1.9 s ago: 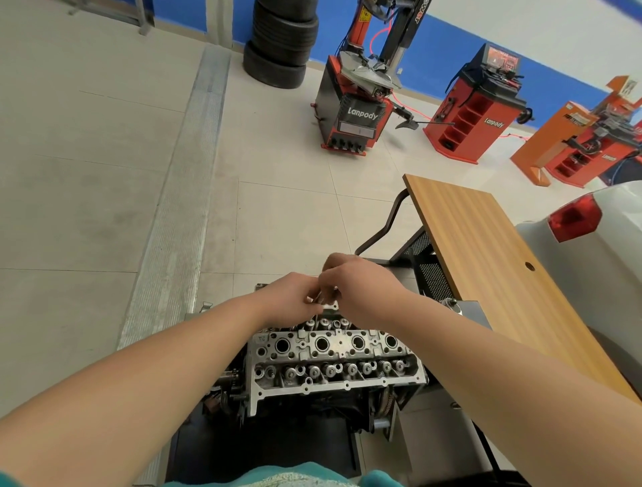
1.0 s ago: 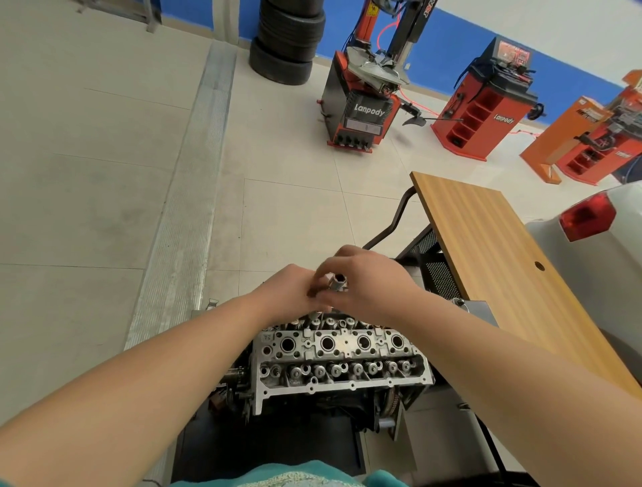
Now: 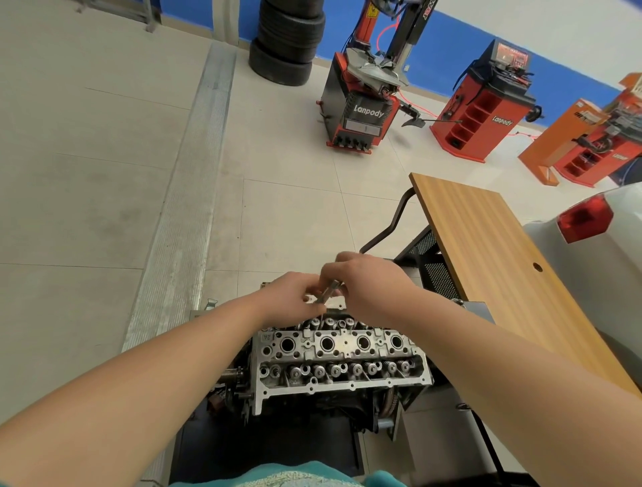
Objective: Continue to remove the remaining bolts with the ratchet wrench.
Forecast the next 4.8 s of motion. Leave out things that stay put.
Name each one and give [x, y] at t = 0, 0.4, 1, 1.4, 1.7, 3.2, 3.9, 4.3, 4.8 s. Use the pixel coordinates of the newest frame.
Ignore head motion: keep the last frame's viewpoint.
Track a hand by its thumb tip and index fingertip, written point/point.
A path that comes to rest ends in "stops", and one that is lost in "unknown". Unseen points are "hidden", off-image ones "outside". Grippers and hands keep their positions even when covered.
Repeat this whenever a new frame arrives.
steel socket extension bar with bit: [327, 294] [327, 293] [327, 288] [327, 292] [329, 294] [380, 292] [413, 312] [417, 325] [405, 323]
ratchet wrench with red and black handle: [459, 304] [459, 304] [459, 304] [459, 304] [459, 304] [459, 304] [500, 338] [486, 334] [484, 333]
left hand: [324, 310]/[335, 303] [326, 307]/[334, 307] [330, 314]/[323, 299] [333, 317]/[330, 303] [330, 319]/[327, 306] [319, 330]/[317, 304] [418, 314]/[414, 321] [420, 327]/[421, 321] [410, 323]/[414, 325]
right hand: [341, 289]/[326, 290] [334, 286]/[319, 288] [322, 280]/[332, 277] [327, 281]/[332, 279] [319, 285]/[329, 280] [407, 284]/[391, 283] [471, 328]/[470, 318] [469, 331]/[466, 315] [470, 280]/[449, 299]

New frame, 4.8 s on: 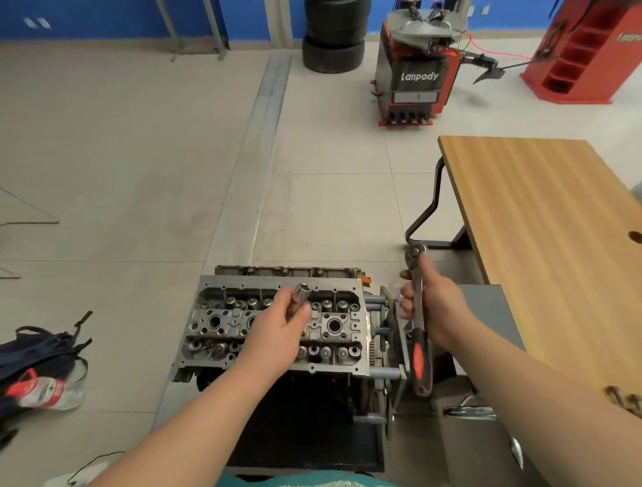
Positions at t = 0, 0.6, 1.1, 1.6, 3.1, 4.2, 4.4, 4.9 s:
steel socket extension bar with bit: [297, 302] [215, 305] [166, 302] hidden [147, 282] hidden hidden hidden
ratchet wrench with red and black handle: [418, 319] [219, 353] [146, 350] [126, 351] [153, 249] [204, 289] [194, 296] [220, 262]
left hand: [306, 304]/[307, 305] [228, 298]/[213, 320] [170, 296]/[160, 316] [184, 301]/[182, 309] [196, 324]/[204, 312] [185, 271]/[180, 269] [186, 296]/[168, 279] [206, 268]/[178, 270]
right hand: [414, 255]/[399, 279] [209, 279]/[213, 309] [163, 284]/[155, 319] [117, 298]/[149, 298] [146, 273]/[168, 261] [242, 297]/[228, 287] [232, 298]/[223, 293] [242, 255]/[238, 257]

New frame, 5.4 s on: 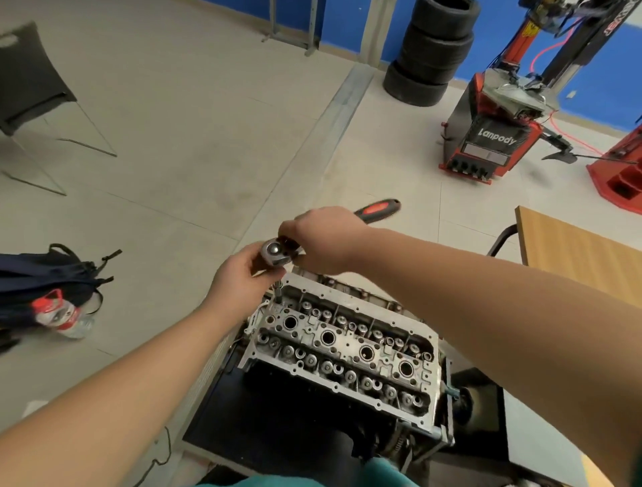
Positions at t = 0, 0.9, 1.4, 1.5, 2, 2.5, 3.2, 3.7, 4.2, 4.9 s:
ratchet wrench with red and black handle: [334, 227] [270, 327] [260, 241] [284, 319] [287, 326] [331, 336] [496, 386] [541, 400] [544, 403] [550, 390]
left hand: [282, 273]/[281, 249] [286, 275]/[296, 259] [285, 277]/[291, 267] [287, 276]/[294, 265] [279, 279]/[294, 278] [273, 286]/[285, 287] [286, 275]/[285, 275] [285, 274]/[283, 274] [287, 275]/[288, 274] [284, 282]/[295, 277]
right hand: [300, 244]/[286, 236] [281, 274]/[297, 278] [302, 261]/[305, 255] [282, 281]/[293, 276] [289, 254]/[276, 250] [285, 243]/[272, 238] [531, 386]/[513, 335] [541, 410]/[525, 361] [522, 403]/[543, 371] [314, 264]/[324, 257]

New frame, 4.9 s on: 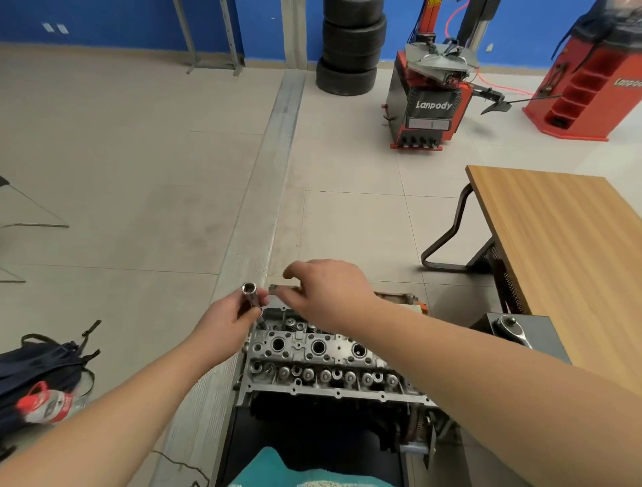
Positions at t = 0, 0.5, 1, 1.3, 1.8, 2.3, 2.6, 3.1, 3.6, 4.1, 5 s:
left hand: [258, 307]/[267, 300] [260, 309]/[267, 303] [256, 308]/[262, 305] [264, 315]/[261, 314] [257, 305]/[262, 304] [260, 308]/[255, 310] [266, 310]/[260, 303] [266, 313]/[257, 309] [254, 302]/[249, 309] [261, 306]/[261, 303] [264, 308]/[269, 300]
right hand: [276, 284]/[287, 272] [245, 293]/[249, 284] [255, 285]/[257, 280] [240, 296]/[250, 280] [252, 291]/[247, 285] [253, 294]/[235, 293] [245, 277]/[262, 281] [237, 276]/[258, 281] [241, 297]/[232, 291] [246, 292]/[239, 287] [256, 287]/[256, 283]

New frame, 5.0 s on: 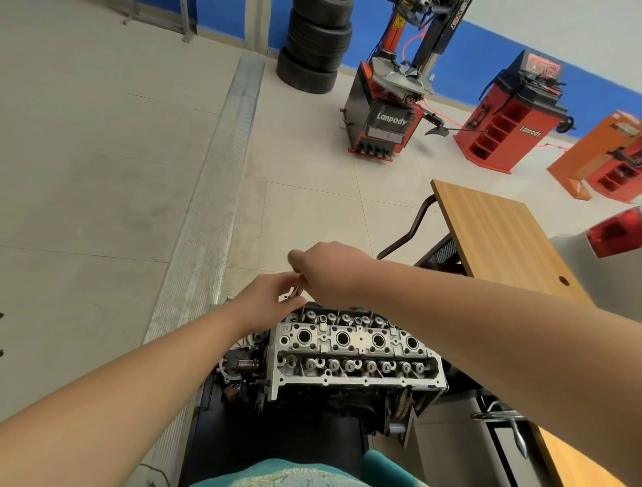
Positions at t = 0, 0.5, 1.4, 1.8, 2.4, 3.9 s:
left hand: [304, 299]/[313, 291] [300, 299]/[313, 290] [301, 302]/[296, 298] [301, 295]/[291, 301] [303, 300]/[295, 291] [305, 302]/[301, 297]
right hand: [310, 278]/[311, 274] [306, 270]/[315, 271] [283, 272]/[312, 271] [293, 292]/[284, 271] [288, 275]/[315, 275] [286, 273]/[306, 265]

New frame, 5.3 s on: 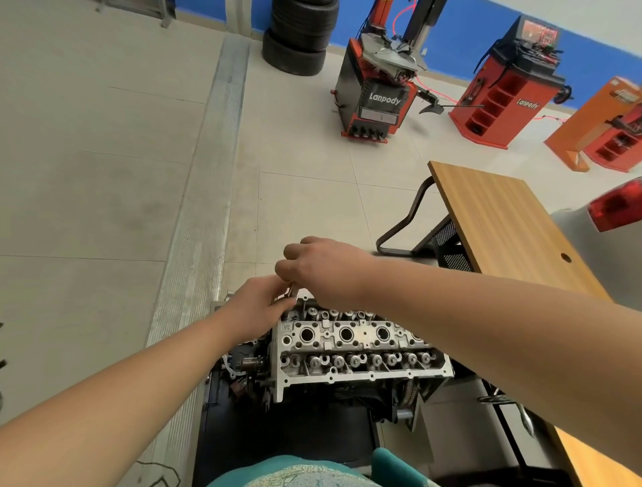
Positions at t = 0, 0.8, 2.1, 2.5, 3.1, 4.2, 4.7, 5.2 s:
steel socket extension bar with bit: [292, 291] [295, 291] [295, 286] [295, 284] [290, 293] [295, 274] [245, 261] [223, 345]
left hand: [293, 300]/[303, 294] [303, 301]/[296, 298] [303, 313]/[298, 299] [299, 307]/[300, 294] [291, 305]/[302, 298] [301, 291]/[305, 280] [259, 246]/[264, 241] [235, 296]/[241, 311]
right hand: [306, 279]/[290, 276] [281, 270]/[313, 271] [285, 285]/[290, 268] [285, 284]/[294, 266] [314, 289]/[296, 292] [290, 234]/[295, 217] [307, 316]/[300, 317] [290, 314]/[285, 304]

